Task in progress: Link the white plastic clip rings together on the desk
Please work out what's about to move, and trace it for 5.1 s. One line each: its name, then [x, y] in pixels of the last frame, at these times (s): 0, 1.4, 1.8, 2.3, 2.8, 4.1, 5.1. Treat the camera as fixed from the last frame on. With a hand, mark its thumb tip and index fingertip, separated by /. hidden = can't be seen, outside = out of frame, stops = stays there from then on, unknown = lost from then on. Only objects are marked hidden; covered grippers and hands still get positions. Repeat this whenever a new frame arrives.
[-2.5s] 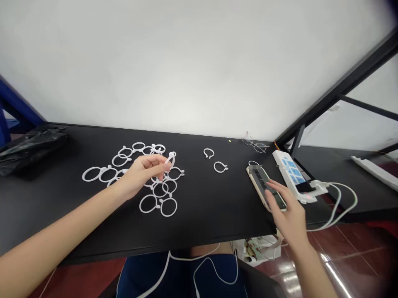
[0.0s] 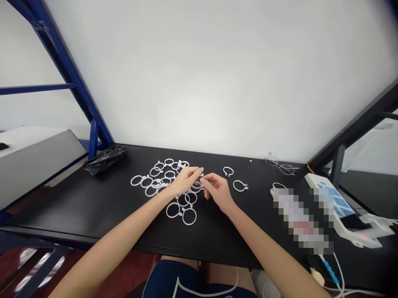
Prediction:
left hand: [205, 167]/[195, 178] [204, 174]/[197, 183] [202, 173]/[196, 182] [205, 175]/[202, 183] [204, 173]/[202, 181] [206, 182]/[198, 188] [204, 180]/[202, 182]
right hand: [201, 179]/[203, 183] [205, 175]/[205, 175] [205, 174]/[205, 180] [207, 172]/[208, 184] [207, 174]/[207, 183] [206, 178]/[210, 192] [223, 169]/[225, 167]

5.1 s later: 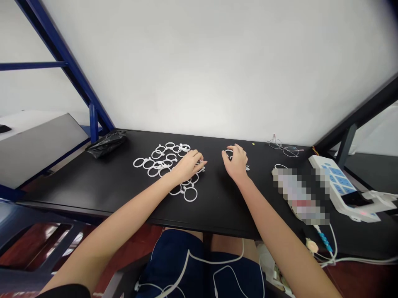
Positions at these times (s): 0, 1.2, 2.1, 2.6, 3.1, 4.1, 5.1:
white plastic clip ring: [229, 153] [207, 161] [203, 164] hidden hidden hidden hidden
white plastic clip ring: [246, 168] [246, 168] [246, 168] [246, 167] [219, 164] [206, 161] [207, 157]
left hand: [206, 162]/[203, 164] [210, 164]/[212, 155] [201, 158]/[199, 169] [202, 160]/[200, 164] [204, 165]/[202, 166] [210, 162]/[205, 163] [208, 154]/[204, 160]
right hand: [224, 151]/[227, 150] [211, 155]/[210, 156] [203, 163]/[204, 164] [220, 165]/[225, 154] [216, 166]/[212, 156] [208, 157]/[209, 156] [211, 155]/[210, 157]

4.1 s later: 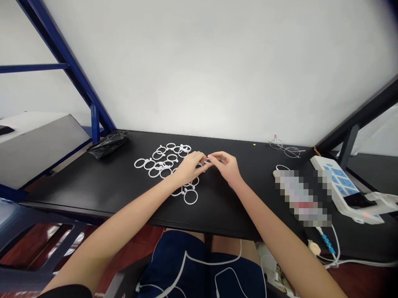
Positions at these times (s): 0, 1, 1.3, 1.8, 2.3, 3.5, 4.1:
left hand: [211, 163]/[206, 164] [209, 155]/[205, 161] [208, 156]/[203, 162] [206, 157]/[205, 161] [207, 158]/[205, 165] [209, 164]/[207, 170] [210, 166]/[206, 171]
right hand: [209, 157]/[210, 157] [213, 156]/[211, 158] [211, 157]/[210, 159] [210, 157]/[210, 158] [209, 156]/[208, 159] [206, 158]/[207, 164] [205, 160]/[207, 165]

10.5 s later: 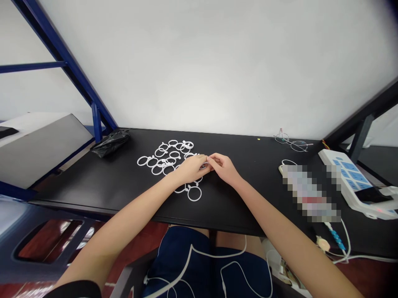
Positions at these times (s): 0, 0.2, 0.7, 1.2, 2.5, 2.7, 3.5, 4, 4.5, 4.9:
left hand: [211, 166]/[207, 168] [210, 166]/[207, 168] [210, 166]/[207, 168] [210, 167]/[207, 168] [210, 160]/[214, 158] [205, 155]/[207, 152] [203, 158]/[205, 158] [183, 140]/[185, 139] [178, 145]/[174, 141] [180, 144]/[177, 141]
right hand: [206, 158]/[206, 163] [206, 159]/[206, 163] [206, 159]/[206, 163] [206, 158]/[205, 163] [213, 155]/[213, 156] [212, 158]/[212, 159] [212, 159]/[212, 161] [221, 154]/[219, 154] [221, 160]/[217, 158] [206, 164]/[205, 159]

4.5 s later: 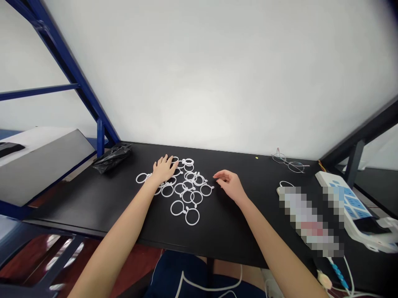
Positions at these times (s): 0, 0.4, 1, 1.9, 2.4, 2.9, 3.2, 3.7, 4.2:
left hand: [177, 161]/[173, 157] [179, 161]/[177, 157] [191, 164]/[193, 164] [204, 174]/[206, 175] [202, 177]/[199, 169] [174, 169]/[172, 157] [170, 186]/[171, 160] [173, 196]/[180, 163] [187, 197]/[192, 168]
right hand: [219, 180]/[215, 178] [205, 184]/[203, 179] [207, 175]/[208, 174] [208, 173]/[208, 175] [214, 167]/[210, 168] [205, 179]/[208, 169] [179, 211]/[186, 170] [180, 193]/[179, 160] [185, 188]/[185, 165]

